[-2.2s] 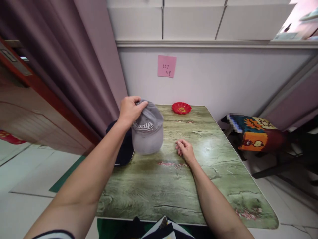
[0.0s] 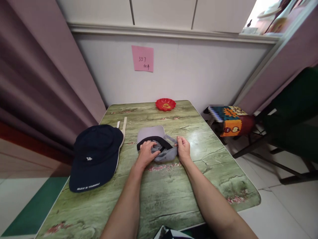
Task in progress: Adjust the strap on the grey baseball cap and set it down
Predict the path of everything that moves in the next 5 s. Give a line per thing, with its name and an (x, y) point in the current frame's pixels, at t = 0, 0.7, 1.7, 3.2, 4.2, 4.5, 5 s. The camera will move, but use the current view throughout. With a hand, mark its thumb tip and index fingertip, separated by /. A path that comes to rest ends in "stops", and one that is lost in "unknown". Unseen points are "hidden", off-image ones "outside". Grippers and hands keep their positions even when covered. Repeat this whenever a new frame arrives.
left hand: (159, 151)/(158, 146) (154, 140)/(156, 139) (152, 143)/(154, 139) (156, 144)/(154, 139) stops
right hand: (178, 137)/(177, 143) (173, 135)/(174, 133) (160, 137)/(159, 140) (156, 141)/(157, 143) stops

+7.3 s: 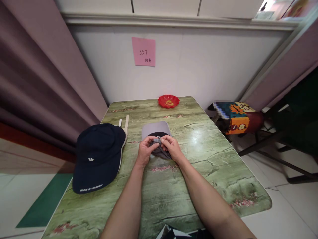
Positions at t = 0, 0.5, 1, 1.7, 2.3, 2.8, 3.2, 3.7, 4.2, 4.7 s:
left hand: (159, 144)/(157, 140) (159, 144)/(157, 140) (159, 144)/(156, 140) (153, 139)/(156, 139) (155, 142)/(154, 141) (154, 142)/(152, 141) (156, 143)/(154, 142) (158, 144)/(156, 141) (160, 145)/(158, 142) (161, 145)/(159, 142)
right hand: (162, 140)/(161, 142) (162, 141)/(161, 141) (161, 142)/(160, 137) (157, 145)/(157, 140) (160, 147)/(160, 138) (170, 139)/(169, 138) (158, 147)/(158, 140) (160, 143)/(158, 140) (161, 142)/(161, 141) (162, 142)/(163, 140)

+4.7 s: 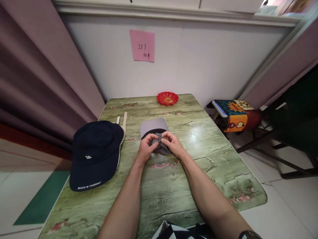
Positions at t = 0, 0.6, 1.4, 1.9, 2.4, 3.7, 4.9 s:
right hand: (161, 140)/(161, 138) (163, 138)/(161, 138) (163, 140)/(165, 142) (162, 141)/(165, 143) (163, 143)/(166, 144) (163, 146)/(165, 147) (158, 147)/(158, 135)

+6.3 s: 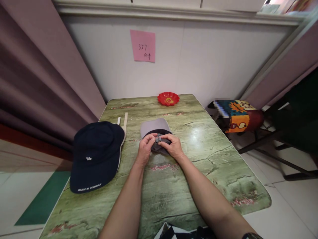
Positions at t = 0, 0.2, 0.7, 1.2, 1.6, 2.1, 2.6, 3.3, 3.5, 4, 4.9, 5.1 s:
left hand: (156, 138)/(156, 140) (158, 140)/(157, 141) (157, 140)/(157, 143) (153, 138)/(151, 142) (152, 138)/(150, 142) (159, 141)/(157, 138) stops

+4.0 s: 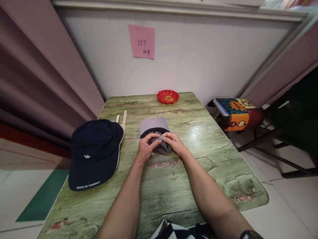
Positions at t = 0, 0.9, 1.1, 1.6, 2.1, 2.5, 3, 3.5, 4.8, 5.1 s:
left hand: (161, 141)/(159, 137) (161, 141)/(159, 137) (160, 140)/(156, 136) (158, 140)/(154, 142) (157, 139)/(160, 141) (156, 138)/(159, 141) (157, 139)/(156, 144) (149, 136)/(150, 135) (154, 140)/(153, 140) (158, 140)/(154, 139)
right hand: (162, 138)/(162, 140) (162, 138)/(162, 139) (160, 142)/(159, 133) (159, 143)/(157, 136) (156, 145)/(156, 138) (156, 144)/(156, 140) (157, 143)/(158, 137) (163, 138)/(161, 139) (163, 138)/(164, 141) (161, 141)/(159, 139)

